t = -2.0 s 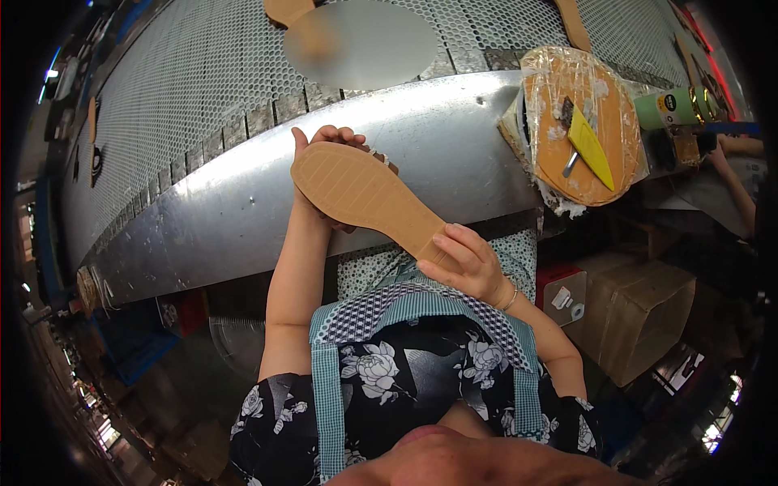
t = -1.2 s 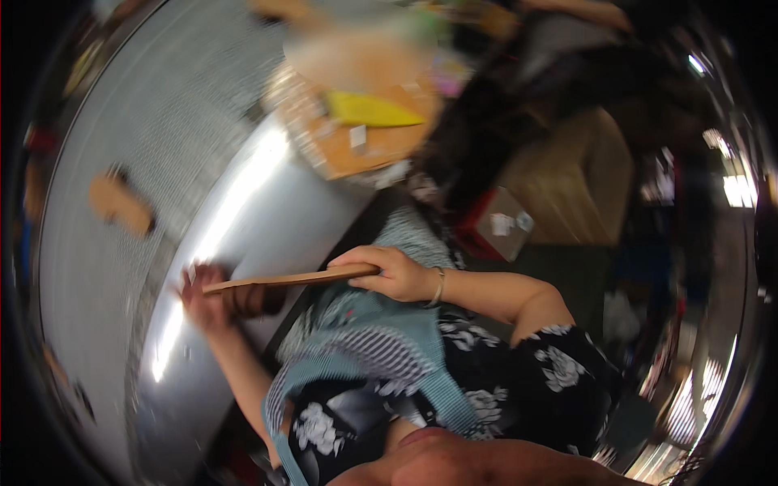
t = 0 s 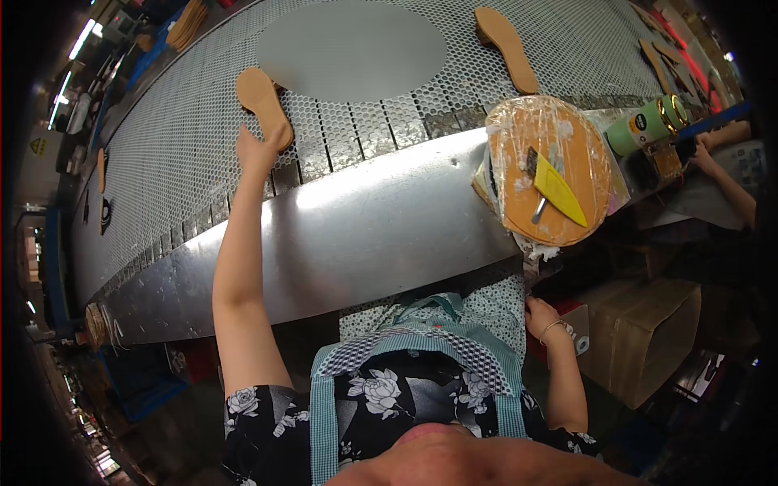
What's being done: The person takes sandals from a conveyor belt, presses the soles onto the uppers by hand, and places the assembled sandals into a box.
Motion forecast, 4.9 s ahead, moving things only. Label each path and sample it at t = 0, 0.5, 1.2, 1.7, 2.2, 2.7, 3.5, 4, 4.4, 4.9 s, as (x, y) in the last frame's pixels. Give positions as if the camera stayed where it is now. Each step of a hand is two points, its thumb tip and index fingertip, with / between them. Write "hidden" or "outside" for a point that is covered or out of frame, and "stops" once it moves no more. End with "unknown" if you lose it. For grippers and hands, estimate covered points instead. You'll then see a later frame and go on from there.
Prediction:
brown slide sandal with tan sole: (264, 107) (288, 127) (432, 221) (441, 228) (453, 233) (471, 225) (440, 246) (540, 288) (679, 341) hidden
left hand: (277, 128)/(238, 127) (313, 165)/(287, 142) (454, 290)/(440, 248) (464, 285)/(452, 246) (458, 216)/(444, 176) (479, 205)/(470, 166) (410, 210)/(411, 195) (610, 239)/(626, 212) unknown
right hand: (523, 314)/(524, 301) (502, 301)/(502, 285) (449, 247)/(461, 249) (476, 234)/(470, 233) (494, 231)/(474, 235) (515, 222)/(496, 229) (489, 246)/(446, 264) (603, 322)/(583, 316) (676, 367)/(674, 351) (576, 272)/(573, 266)

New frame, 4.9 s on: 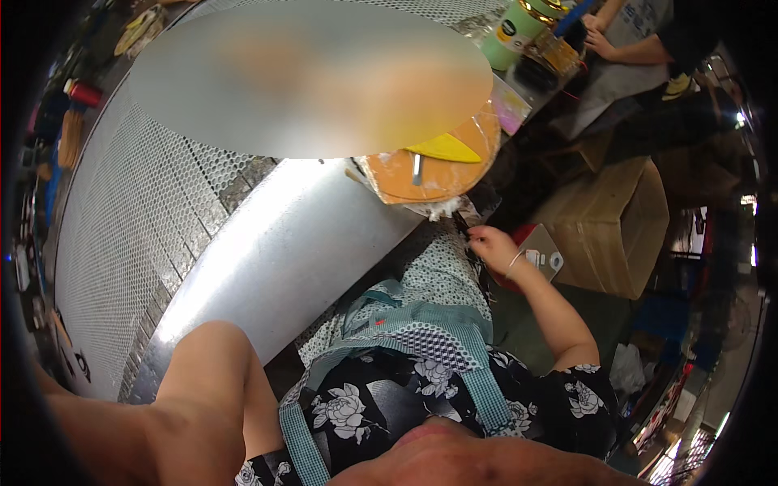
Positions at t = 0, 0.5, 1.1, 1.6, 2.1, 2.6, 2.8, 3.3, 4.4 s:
brown slide sandal with tan sole: hidden hidden (256, 30) (232, 223) (262, 284) (262, 288) (268, 282) (273, 286) (254, 291)
right hand: (473, 238)/(470, 231) (322, 194)/(309, 186) (323, 179)/(316, 169) (291, 255)/(283, 248) (269, 321)/(263, 299) (253, 300)/(255, 280) (261, 296)/(257, 274) (267, 305)/(264, 274) (272, 325)/(263, 299)

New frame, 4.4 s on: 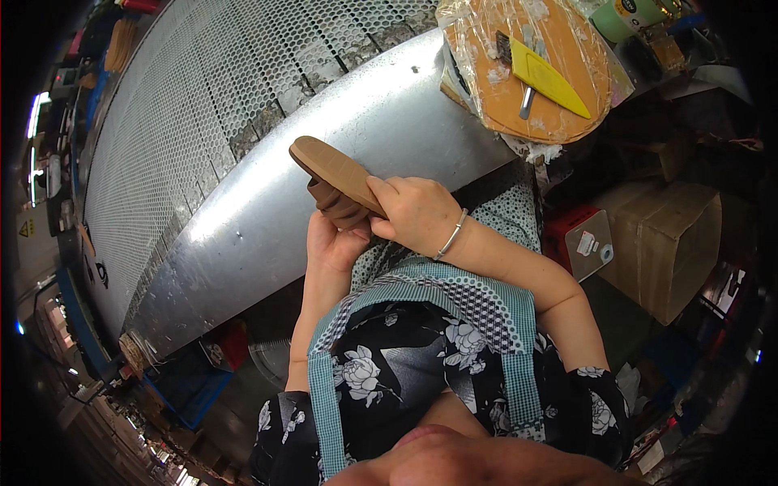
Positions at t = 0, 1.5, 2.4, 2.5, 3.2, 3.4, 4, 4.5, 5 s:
brown slide sandal with tan sole: (344, 181) (439, 156) (431, 161) (426, 160) (417, 177) (417, 181) (378, 180) (381, 189) (397, 188)
left hand: (332, 188)/(349, 176) (524, 213)/(476, 156) (511, 256)/(504, 197) (496, 267)/(511, 238) (397, 172)/(373, 137) (357, 157)/(373, 137) (344, 146)/(374, 131) (377, 147)/(396, 134) (397, 143)/(419, 133)
right hand: (378, 221)/(376, 182) (446, 163)/(404, 165) (431, 163)/(398, 168) (427, 166)/(397, 171) (430, 179)/(406, 182) (432, 190)/(420, 154) (410, 255)/(401, 178) (413, 260)/(401, 189) (425, 252)/(410, 192)

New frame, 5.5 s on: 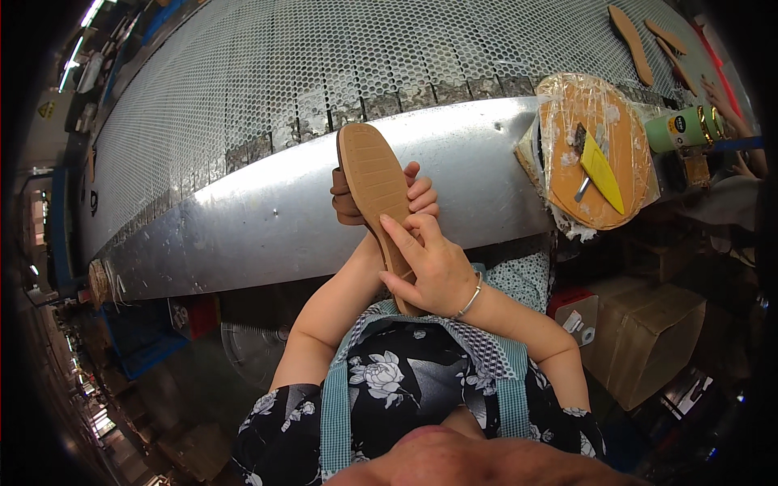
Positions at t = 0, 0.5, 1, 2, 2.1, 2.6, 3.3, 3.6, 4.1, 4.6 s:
brown slide sandal with tan sole: (381, 213) (386, 211) (383, 208) (375, 167) (384, 163) (388, 162) (377, 149) (508, 235) (643, 310) hidden
left hand: (398, 171)/(420, 168) (393, 165)/(421, 170) (393, 163)/(416, 166) (378, 145)/(399, 147) (384, 147)/(402, 148) (381, 158)/(402, 156) (349, 134)/(370, 129) (338, 103)/(346, 107) (336, 100)/(353, 99) (371, 83)/(385, 85)
right hand: (389, 275)/(388, 217) (392, 272)/(394, 213) (398, 277)/(414, 223) (417, 235)/(426, 201) (422, 233)/(431, 198) (425, 229)/(435, 196) (420, 215)/(422, 184) (534, 279)/(533, 257) (611, 304)/(602, 295) (584, 103)/(589, 84)

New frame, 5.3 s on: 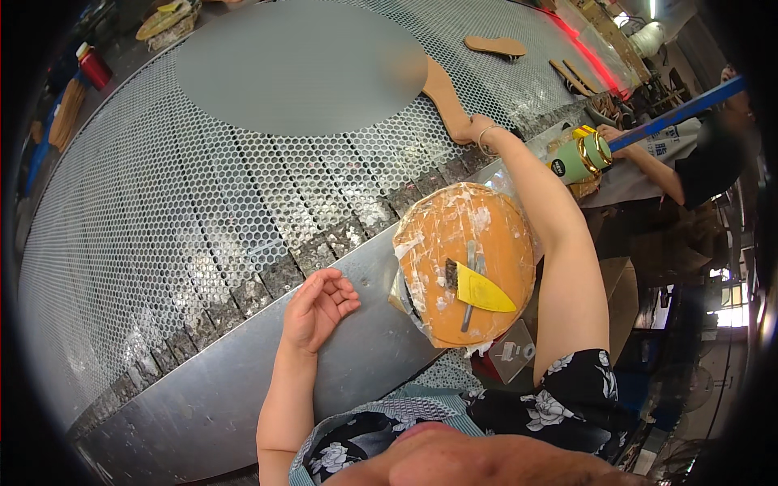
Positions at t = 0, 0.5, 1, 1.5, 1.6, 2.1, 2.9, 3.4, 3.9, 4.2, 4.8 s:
black slide sandal with tan sole: (442, 97) (399, 109) (354, 357) (371, 344) (374, 340) (387, 330) (382, 308) (394, 302) (418, 288) (424, 283) (438, 279)
left hand: (316, 278)/(336, 274) (323, 278)/(345, 268) (279, 279)/(322, 258) (297, 266)/(342, 267) (299, 263)/(344, 265) (304, 257)/(346, 253) (326, 244)/(342, 241) (332, 241)/(351, 233) (334, 231)/(356, 222) (348, 225)/(368, 219) (364, 224)/(377, 214)
right hand: (451, 137)/(467, 129) (450, 124)/(446, 115) (411, 377)/(393, 349) (409, 360)/(382, 356) (411, 353)/(383, 354) (414, 349)/(388, 348) (403, 359)/(397, 330) (412, 350)/(403, 328) (440, 312)/(407, 316) (442, 312)/(409, 316) (451, 309)/(420, 318)

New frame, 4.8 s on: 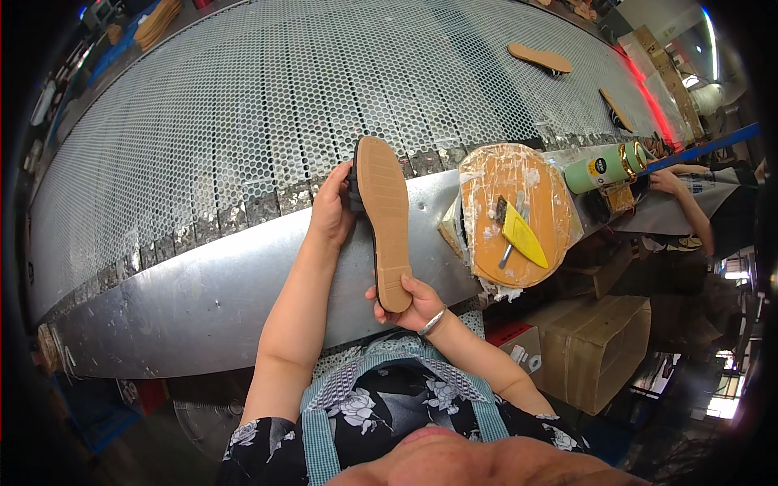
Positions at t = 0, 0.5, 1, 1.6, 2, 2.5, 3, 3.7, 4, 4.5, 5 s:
black slide sandal with tan sole: (384, 221) (394, 215) (403, 214) (405, 217) (411, 225) (428, 218) (431, 211) (425, 260) (495, 312) (630, 343) hidden
left hand: (344, 165)/(361, 160) (354, 156)/(367, 154) (366, 156)/(378, 156) (378, 153)/(377, 156) (371, 152)/(379, 156) (402, 167)/(399, 142) (412, 162)/(409, 146) (324, 120)/(336, 124) (341, 118)/(348, 121) (371, 111)/(374, 117) (372, 124)/(372, 128)
right hand: (406, 273)/(375, 273) (419, 263)/(382, 265) (435, 258)/(395, 264) (446, 254)/(425, 246) (465, 248)/(436, 252) (477, 245)/(449, 247) (475, 241)/(447, 241) (475, 292)/(454, 275) (535, 335)/(522, 321) (620, 369)/(612, 359) (634, 301)/(625, 296)

